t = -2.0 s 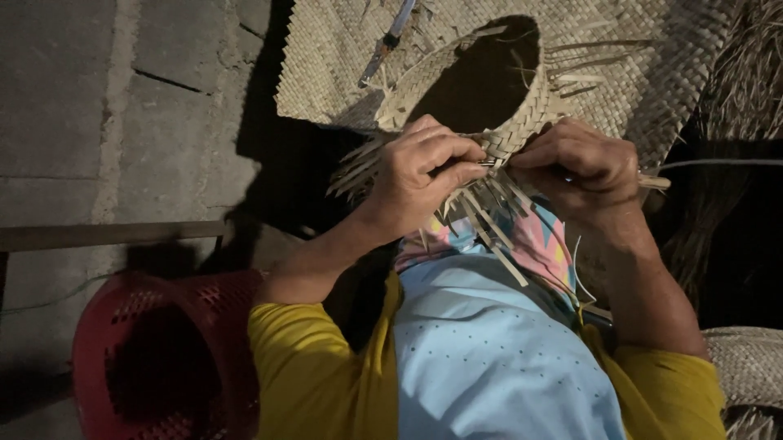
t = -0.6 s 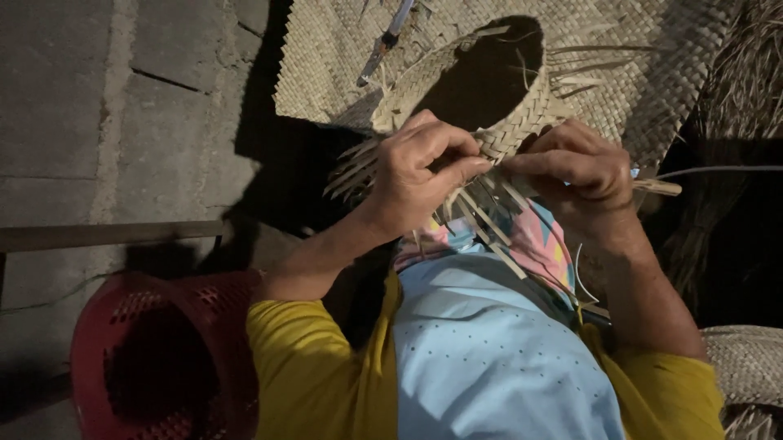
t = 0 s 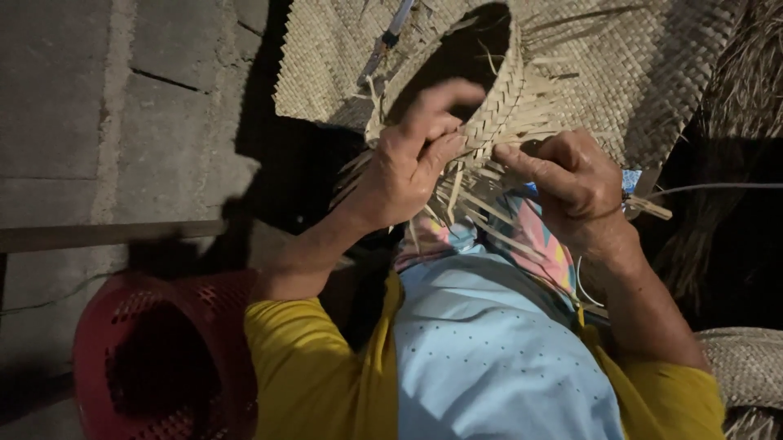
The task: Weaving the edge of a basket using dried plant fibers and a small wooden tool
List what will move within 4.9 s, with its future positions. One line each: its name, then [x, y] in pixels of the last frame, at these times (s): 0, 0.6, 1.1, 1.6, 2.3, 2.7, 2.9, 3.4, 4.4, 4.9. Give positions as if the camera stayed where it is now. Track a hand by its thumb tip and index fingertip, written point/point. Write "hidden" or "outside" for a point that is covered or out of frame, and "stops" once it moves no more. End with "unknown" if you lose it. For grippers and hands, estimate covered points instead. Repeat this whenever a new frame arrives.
small wooden-handled weaving tool: [637, 203] [642, 207] [648, 208] [644, 203] [639, 196] [661, 214] [656, 205] [669, 192] [649, 171] [643, 171]
left hand: [460, 137]/[476, 97] [473, 164]/[469, 140] [455, 147]/[453, 111] [463, 151]/[461, 101] [450, 161]/[459, 73] [451, 156]/[466, 76] [453, 157]/[472, 78] [457, 163]/[486, 84] [458, 163]/[483, 96] [463, 163]/[482, 117]
right hand: [537, 168]/[502, 149] [544, 159]/[517, 147] [553, 159]/[525, 144] [579, 216]/[568, 169] [519, 173]/[495, 155] [529, 173]/[493, 147] [524, 171]/[496, 151] [510, 174]/[494, 163] [516, 172]/[518, 164] [518, 167]/[515, 158]

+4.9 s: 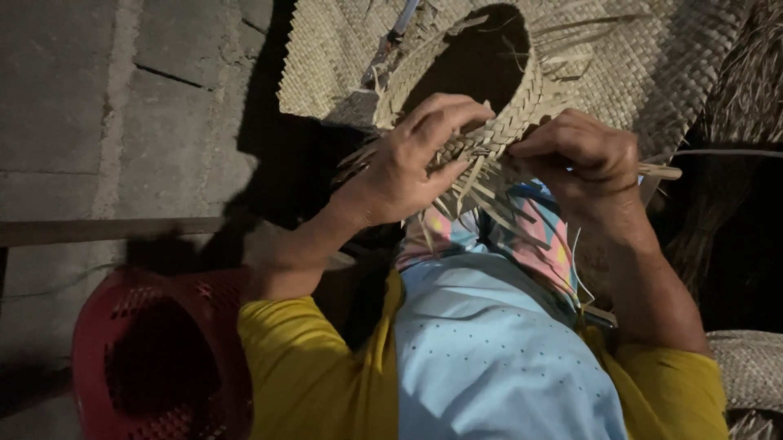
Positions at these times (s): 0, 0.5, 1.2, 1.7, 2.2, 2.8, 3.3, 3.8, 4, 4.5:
small wooden-handled weaving tool: [646, 170] [640, 177] [632, 180] [627, 167] [637, 163] stops
left hand: [464, 160]/[484, 114] [490, 176]/[478, 173] [482, 150]/[483, 148] [459, 153]/[455, 154] [470, 150]/[468, 157] [470, 163]/[468, 162] [475, 159]/[469, 161] [483, 159]/[473, 155] [483, 163]/[472, 155] [476, 158]/[473, 158]
right hand: [520, 165]/[517, 156] [518, 148]/[511, 149] [512, 148]/[500, 150] [505, 152]/[502, 152] [514, 151]/[511, 153] [515, 164]/[517, 157] [527, 164]/[519, 155] [520, 163]/[521, 159] [520, 164]/[518, 157] [515, 168]/[519, 156]

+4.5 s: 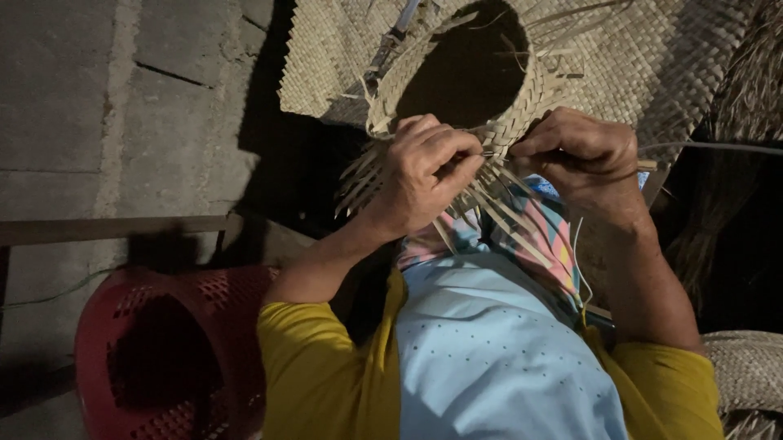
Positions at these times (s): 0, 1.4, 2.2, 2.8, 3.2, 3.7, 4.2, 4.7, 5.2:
woven fiber basket: [460, 90] [459, 79] [460, 87] [463, 94] [465, 93] [470, 93] [487, 109] stops
small wooden-handled weaving tool: [642, 165] [629, 188] [631, 192] [635, 190] [637, 188] [649, 191] [662, 201] [673, 212] [669, 214]
left hand: [479, 157]/[476, 157] [466, 157]/[472, 80] [468, 154]/[477, 140] [469, 149]/[472, 105] [473, 129]/[479, 99] [453, 148]/[479, 95] [465, 151]/[491, 94] [461, 148]/[496, 102] [465, 150]/[498, 104]
right hand: [518, 167]/[522, 156] [530, 156]/[500, 141] [533, 152]/[504, 144] [545, 189]/[529, 158] [524, 164]/[494, 152] [526, 157]/[500, 147] [532, 166]/[511, 152] [538, 179]/[516, 165] [536, 175]/[513, 161]

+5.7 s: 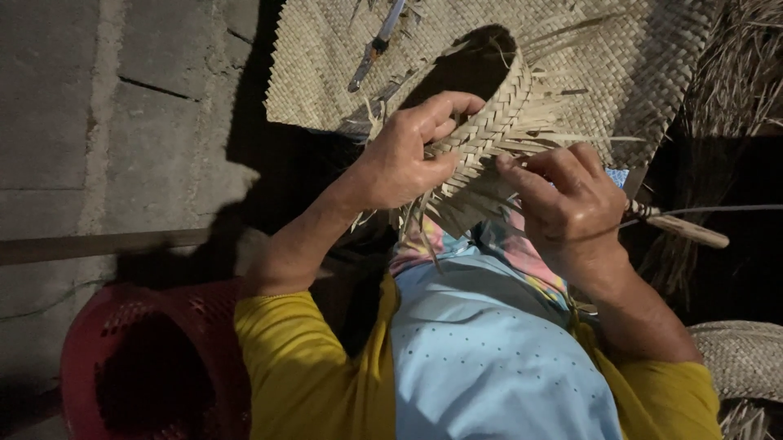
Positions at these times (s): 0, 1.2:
small wooden-handled weaving tool: [658, 219] [638, 176]
left hand: [450, 162]/[484, 107] [459, 136]/[487, 96]
right hand: [524, 171]/[498, 164] [511, 160]/[506, 155]

